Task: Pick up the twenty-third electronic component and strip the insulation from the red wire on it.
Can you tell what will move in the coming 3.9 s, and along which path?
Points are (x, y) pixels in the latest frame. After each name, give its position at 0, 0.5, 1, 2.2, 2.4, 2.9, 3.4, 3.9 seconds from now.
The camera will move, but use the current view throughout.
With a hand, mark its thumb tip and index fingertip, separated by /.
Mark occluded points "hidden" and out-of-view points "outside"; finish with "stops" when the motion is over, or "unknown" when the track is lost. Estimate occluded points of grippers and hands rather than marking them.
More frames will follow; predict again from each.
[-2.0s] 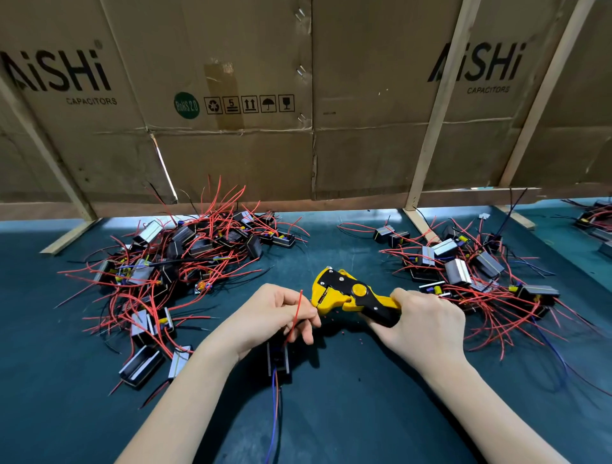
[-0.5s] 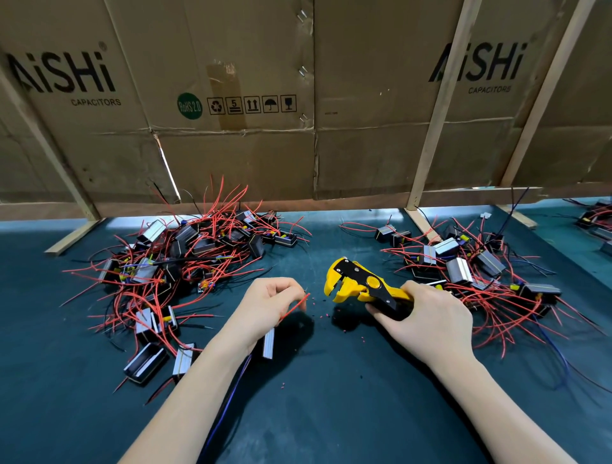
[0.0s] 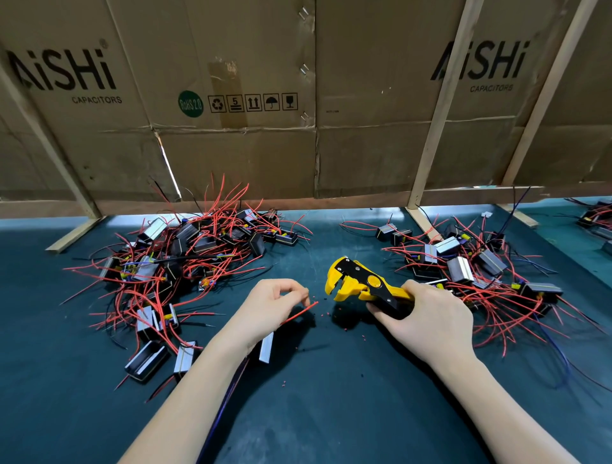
metal-cased component with red and blue wires: (264, 347) (266, 346) (272, 353) (273, 353) (272, 354) (276, 356) stops
left hand: (305, 287)/(308, 306) (308, 300)/(310, 302) (312, 298)/(319, 300) (315, 304)/(313, 308) (315, 307)/(312, 310) (321, 306)/(316, 311) stops
right hand: (368, 306)/(408, 313) (370, 304)/(410, 309) (366, 305)/(404, 305) (371, 307)/(406, 299) (370, 306)/(405, 297) (369, 306)/(404, 301) (372, 302)/(408, 304) (373, 296)/(403, 286)

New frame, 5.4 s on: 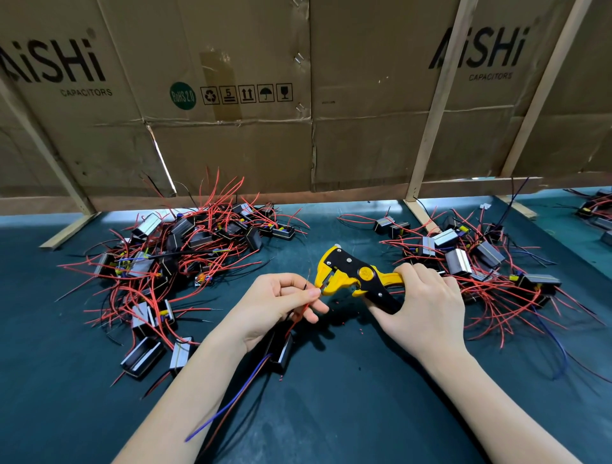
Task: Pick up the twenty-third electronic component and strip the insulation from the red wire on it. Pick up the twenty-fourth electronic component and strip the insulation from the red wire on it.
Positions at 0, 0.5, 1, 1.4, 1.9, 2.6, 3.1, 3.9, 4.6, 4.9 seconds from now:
yellow and black wire stripper: (361, 276) (361, 276) (358, 281) (369, 275) (367, 288) (394, 249) (465, 248) (415, 250) stops
metal-cased component with red and blue wires: (279, 349) (280, 350) (278, 354) (274, 354) (406, 255) hidden hidden hidden hidden hidden
left hand: (318, 294)/(316, 299) (320, 296)/(317, 300) (319, 299)/(317, 304) (303, 290)/(301, 291) (341, 276)/(342, 239) (216, 259)/(215, 245) (220, 270)/(224, 262) (208, 268)/(206, 253) (208, 281)/(207, 255) (217, 278)/(213, 256)
right hand: (366, 296)/(400, 282) (369, 294)/(402, 289) (370, 311)/(403, 313) (373, 297)/(407, 284) (365, 311)/(396, 291) (378, 271)/(391, 280) (431, 250)/(418, 257) (389, 275)/(378, 273) stops

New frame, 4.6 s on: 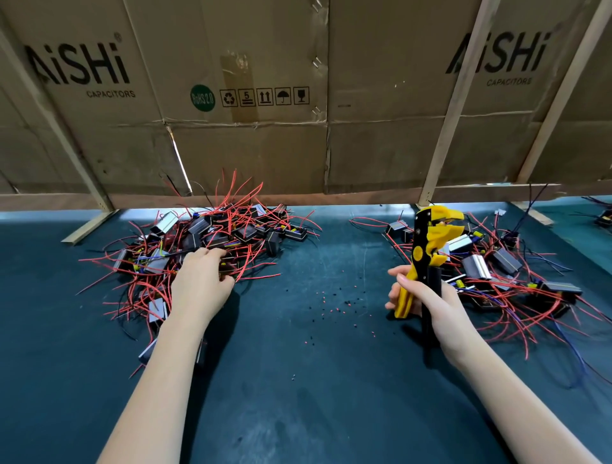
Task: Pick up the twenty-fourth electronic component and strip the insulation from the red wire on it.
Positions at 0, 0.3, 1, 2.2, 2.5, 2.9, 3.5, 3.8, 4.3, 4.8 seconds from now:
yellow and black wire stripper: (427, 255) (427, 255) (426, 254) (402, 258) (384, 276) (376, 278) stops
metal-cased component with red and black wires: (220, 267) (224, 273) (230, 280) (299, 328) (299, 330) (296, 330) stops
left hand: (222, 279)/(222, 253) (231, 276)/(227, 255) (237, 281)/(236, 263) (324, 288)/(322, 289) (336, 292)/(340, 302) (332, 292)/(333, 302) (333, 294)/(336, 305) stops
right hand: (401, 280)/(389, 277) (402, 280)/(389, 278) (402, 280)/(389, 276) (388, 294)/(404, 290) (395, 311)/(422, 286) (390, 312)/(418, 287) (391, 301)/(419, 295) (388, 307)/(417, 297) (379, 307)/(413, 296) (384, 308)/(419, 312)

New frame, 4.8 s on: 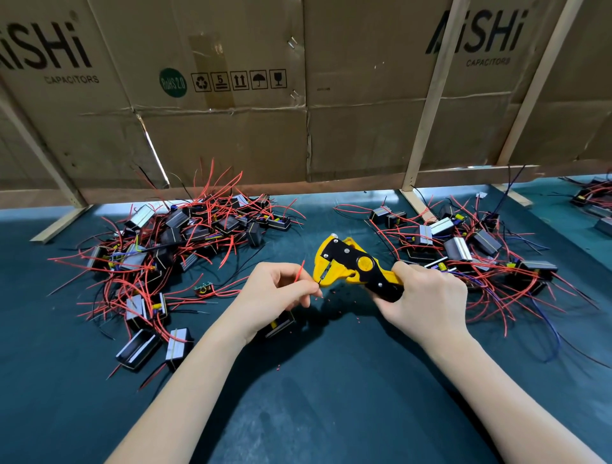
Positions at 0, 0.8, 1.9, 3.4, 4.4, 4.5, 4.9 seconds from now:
yellow and black wire stripper: (359, 267) (377, 255) (372, 260) (357, 268) stops
left hand: (316, 286)/(319, 297) (312, 275)/(317, 292) (313, 272)/(314, 277) (312, 288)/(316, 298) (314, 291)/(317, 302) stops
right hand: (368, 294)/(403, 296) (376, 277)/(411, 273) (371, 282)/(406, 276) (365, 292)/(397, 273) (372, 291)/(399, 280) (371, 291)/(398, 281) (369, 298)/(398, 291)

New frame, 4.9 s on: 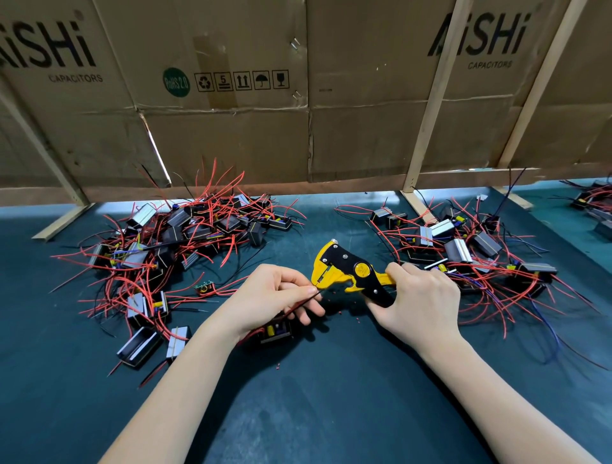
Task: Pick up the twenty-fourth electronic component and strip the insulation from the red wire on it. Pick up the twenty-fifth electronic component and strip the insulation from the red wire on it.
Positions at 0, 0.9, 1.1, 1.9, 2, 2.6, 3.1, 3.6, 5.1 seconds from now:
yellow and black wire stripper: (356, 272) (364, 264) (364, 264) (359, 270) (360, 270) (416, 234) (414, 241) (412, 237) (408, 236)
metal-cased component with red and black wires: (274, 330) (252, 330) (278, 306) (392, 197) (413, 209) hidden hidden hidden hidden
metal-cased component with red and black wires: hidden hidden hidden hidden hidden (169, 248) (164, 253) (185, 185) (293, 305)
left hand: (312, 292)/(315, 303) (305, 286)/(304, 300) (311, 283)/(307, 298) (393, 156)/(387, 154) (408, 171)/(393, 156) (167, 265)/(173, 247) (165, 263)/(163, 243) (187, 199)/(172, 174) (299, 274)/(290, 277)
right hand: (369, 299)/(398, 292) (362, 286)/(399, 288) (363, 287)/(400, 290) (363, 289)/(393, 280) (363, 290)/(394, 280) (387, 253)/(387, 259) (385, 274)/(387, 250) (381, 266)/(381, 265) (378, 260)/(381, 266)

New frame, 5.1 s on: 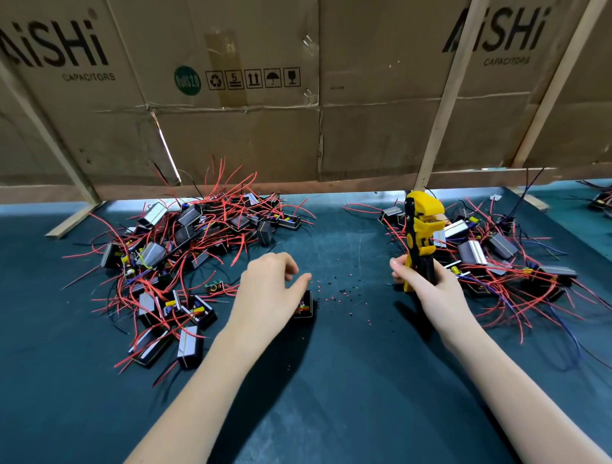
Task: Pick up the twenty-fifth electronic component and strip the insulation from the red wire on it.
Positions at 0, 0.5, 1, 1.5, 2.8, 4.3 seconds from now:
yellow and black wire stripper: (422, 237) (402, 248) (400, 247) (378, 268) (375, 272) (375, 272)
metal-cased component with red and black wires: (303, 306) (320, 305) (319, 310) (317, 314) (324, 307) (332, 309)
left hand: (310, 274)/(300, 278) (324, 283)/(324, 288) (321, 287)/(323, 292) (319, 293)/(322, 296) (327, 291)/(323, 292) (336, 291)/(332, 291)
right hand: (391, 261)/(394, 268) (380, 271)/(395, 282) (377, 273)/(393, 278) (384, 295)/(421, 279) (383, 296)/(419, 283) (382, 295)/(414, 293)

